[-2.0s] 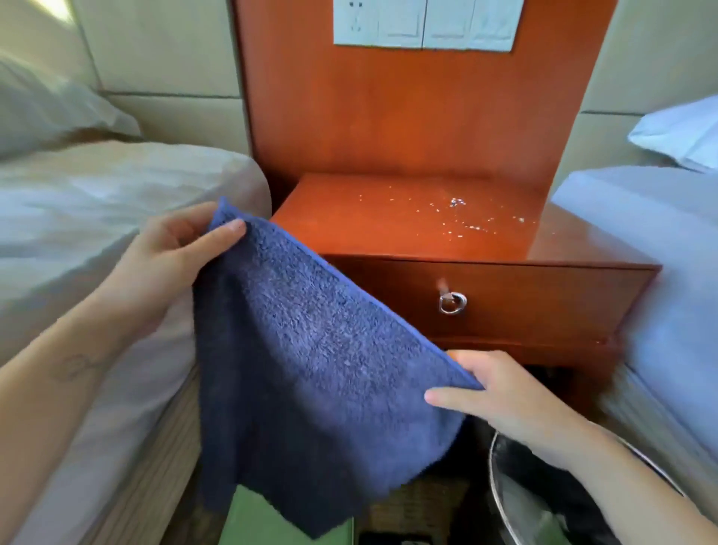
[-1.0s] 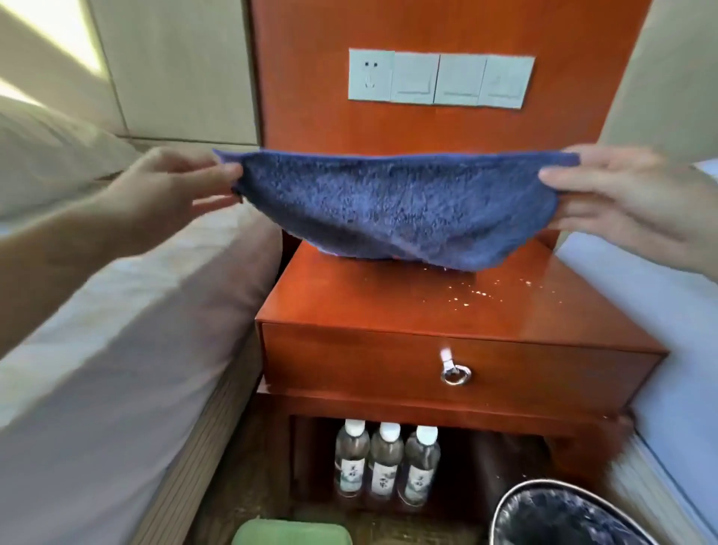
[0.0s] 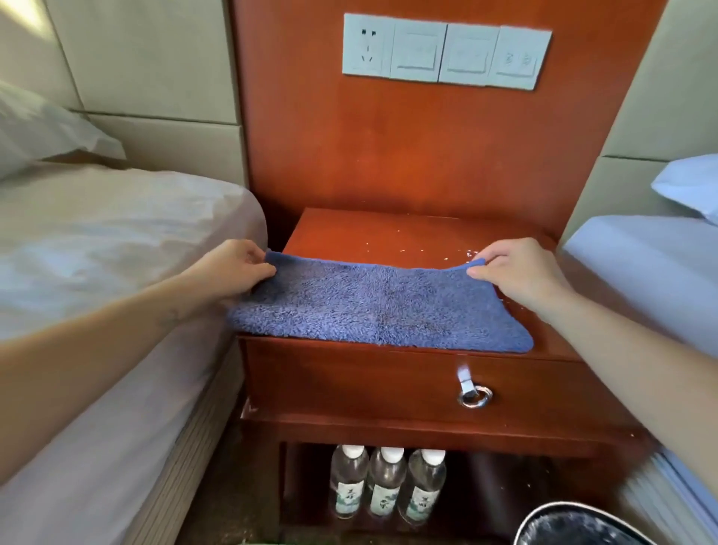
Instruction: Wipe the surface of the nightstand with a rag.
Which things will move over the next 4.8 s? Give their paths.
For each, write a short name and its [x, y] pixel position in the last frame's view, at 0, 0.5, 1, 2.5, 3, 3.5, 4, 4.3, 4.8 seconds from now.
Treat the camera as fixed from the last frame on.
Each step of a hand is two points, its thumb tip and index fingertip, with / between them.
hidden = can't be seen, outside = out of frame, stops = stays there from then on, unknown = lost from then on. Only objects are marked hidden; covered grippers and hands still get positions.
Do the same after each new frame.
blue rag: [379, 303] [385, 302] [399, 308] [385, 243] [370, 226] [392, 281] [379, 228] [368, 224] [360, 222]
left hand: [272, 268]/[268, 274] [288, 229]/[290, 239] [304, 280]/[299, 251] [325, 236]/[315, 225] [325, 231]/[315, 223] [316, 243]/[315, 222] [317, 235]/[314, 223] [317, 239]/[303, 218] [326, 236]/[314, 216]
right hand: [468, 272]/[472, 266] [211, 256]/[281, 243] [391, 267]/[401, 228] [348, 235]/[354, 223] [338, 218]/[345, 205] [348, 276]/[352, 257] [348, 221]/[352, 208] [336, 213]/[339, 202] [328, 214]/[323, 200]

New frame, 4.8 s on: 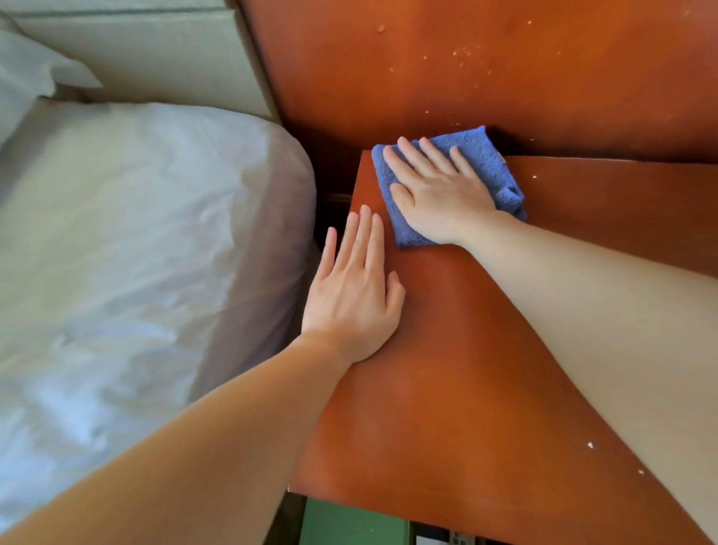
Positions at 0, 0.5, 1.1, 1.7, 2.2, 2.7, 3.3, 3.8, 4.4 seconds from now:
blue rag: [447, 187] [699, 231] [597, 333] [638, 376] [669, 231] [674, 203] [686, 312] [588, 324] [426, 208]
left hand: [392, 269]/[374, 209] [400, 273]/[395, 219] [545, 317]/[569, 254] [626, 350]/[617, 275] [665, 212]/[655, 160] [672, 186]/[673, 144] [684, 302]/[688, 246] [572, 310]/[588, 256] [401, 201]/[410, 157]
right hand: [396, 180]/[388, 142] [637, 206]/[641, 170] [551, 308]/[538, 250] [658, 379]/[660, 306] [677, 225]/[696, 175] [690, 193]/[700, 152] [702, 310]/[717, 254] [583, 323]/[607, 264] [420, 206]/[433, 163]

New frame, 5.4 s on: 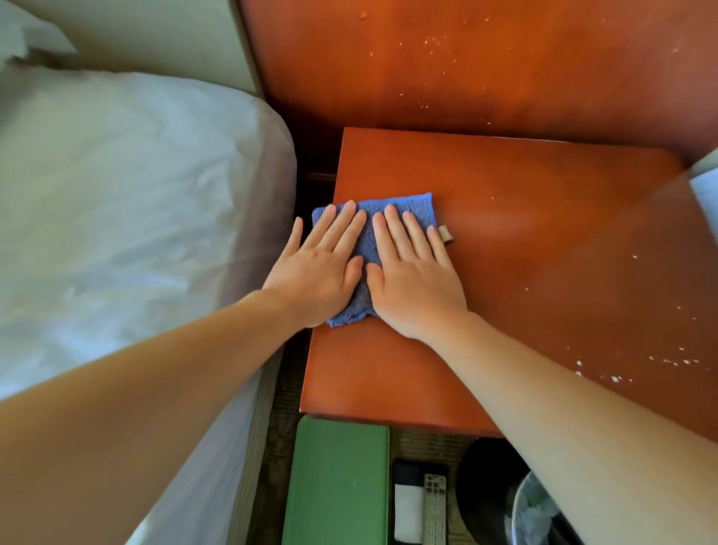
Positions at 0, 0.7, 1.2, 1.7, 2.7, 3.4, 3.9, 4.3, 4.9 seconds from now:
blue rag: [376, 258] [422, 435] [540, 442] [527, 292] [508, 165] [484, 226] [484, 314] [605, 363] [676, 323]
left hand: [358, 252]/[358, 206] [411, 453]/[405, 368] [547, 445]/[521, 356] [520, 282]/[512, 229] [503, 141]/[486, 122] [471, 221]/[466, 179] [479, 313]/[461, 259] [605, 358]/[585, 295] [680, 319]/[664, 260]
right hand: [371, 257]/[381, 209] [430, 448]/[433, 373] [540, 439]/[550, 372] [536, 281]/[553, 235] [515, 140]/[519, 115] [486, 218]/[501, 178] [490, 306]/[497, 256] [639, 367]/[616, 301] [695, 320]/[690, 270]

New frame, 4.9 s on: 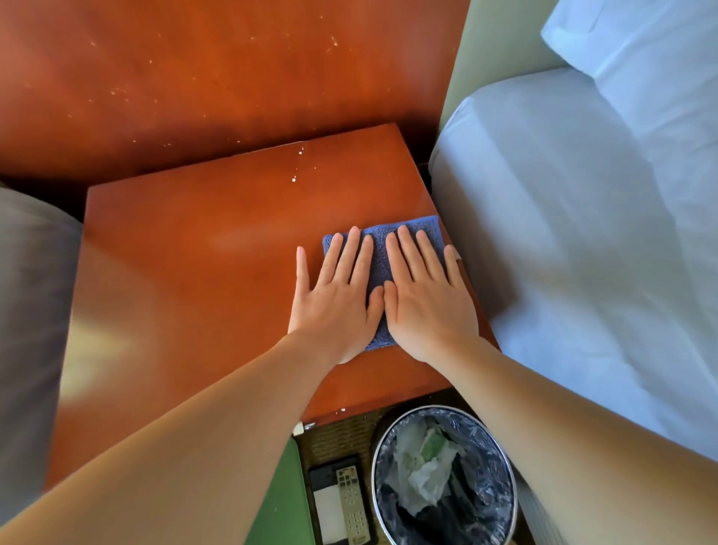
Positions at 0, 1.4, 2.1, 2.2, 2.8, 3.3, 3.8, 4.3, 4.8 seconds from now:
blue rag: [387, 283] [326, 173] [380, 324] [397, 338] [424, 317] [385, 198] [372, 153] [369, 204] [336, 364]
left hand: [378, 281]/[365, 232] [315, 169]/[303, 137] [372, 328]/[354, 270] [392, 344]/[373, 282] [424, 316]/[406, 258] [381, 190]/[373, 152] [365, 140]/[361, 112] [356, 203]/[349, 163] [317, 376]/[310, 308]
right hand: [391, 277]/[395, 232] [326, 165]/[328, 133] [389, 321]/[393, 281] [409, 334]/[411, 292] [435, 314]/[441, 273] [391, 187]/[400, 158] [377, 141]/[384, 112] [373, 200]/[382, 167] [344, 361]/[356, 311]

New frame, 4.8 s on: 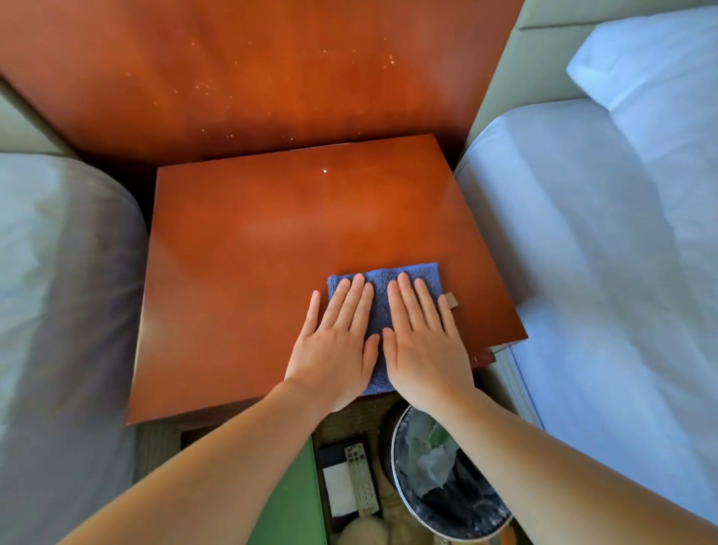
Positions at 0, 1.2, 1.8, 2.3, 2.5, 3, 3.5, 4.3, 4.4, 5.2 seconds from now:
blue rag: [385, 328] [326, 203] [319, 169] [312, 212] [300, 266] [263, 396] [215, 369] [196, 188] [196, 186] [196, 261]
left hand: [376, 332]/[367, 278] [309, 202]/[307, 166] [306, 156]/[298, 137] [292, 213]/[286, 178] [280, 270]/[272, 226] [230, 426]/[226, 353] [192, 377]/[178, 314] [177, 188]/[174, 154] [178, 185]/[174, 152] [172, 267]/[156, 230]
right hand: [390, 328]/[399, 288] [328, 197]/[332, 163] [319, 150]/[321, 130] [310, 208]/[315, 174] [298, 262]/[304, 225] [264, 407]/[279, 353] [205, 362]/[219, 306] [191, 182]/[197, 148] [191, 180]/[197, 147] [185, 260]/[190, 221]

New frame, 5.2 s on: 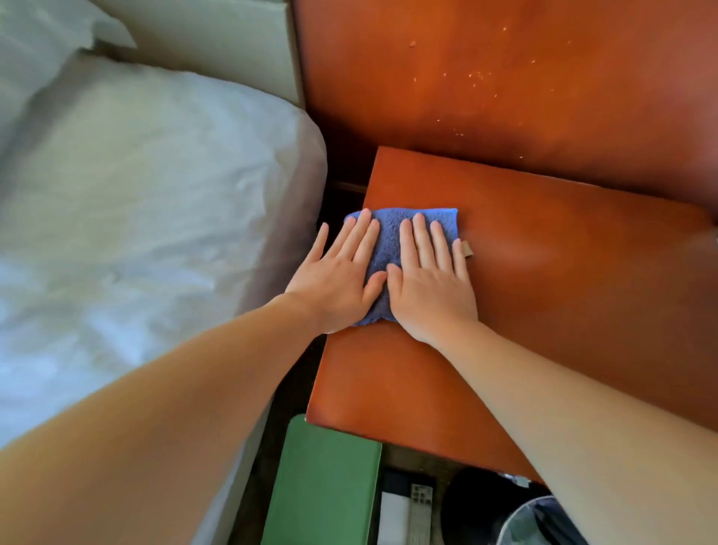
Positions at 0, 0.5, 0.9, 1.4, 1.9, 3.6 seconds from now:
blue rag: [402, 266] [384, 374] [381, 371] [344, 359] [370, 236] [412, 207]
left hand: [384, 267]/[373, 218] [359, 383]/[355, 306] [339, 368]/[339, 348] [304, 317]/[321, 310] [305, 255]/[336, 240] [367, 193]/[368, 181]
right hand: [394, 261]/[408, 220] [394, 372]/[412, 318] [432, 366]/[432, 364] [324, 290]/[333, 290] [416, 116]/[412, 124] [393, 177]/[405, 142]

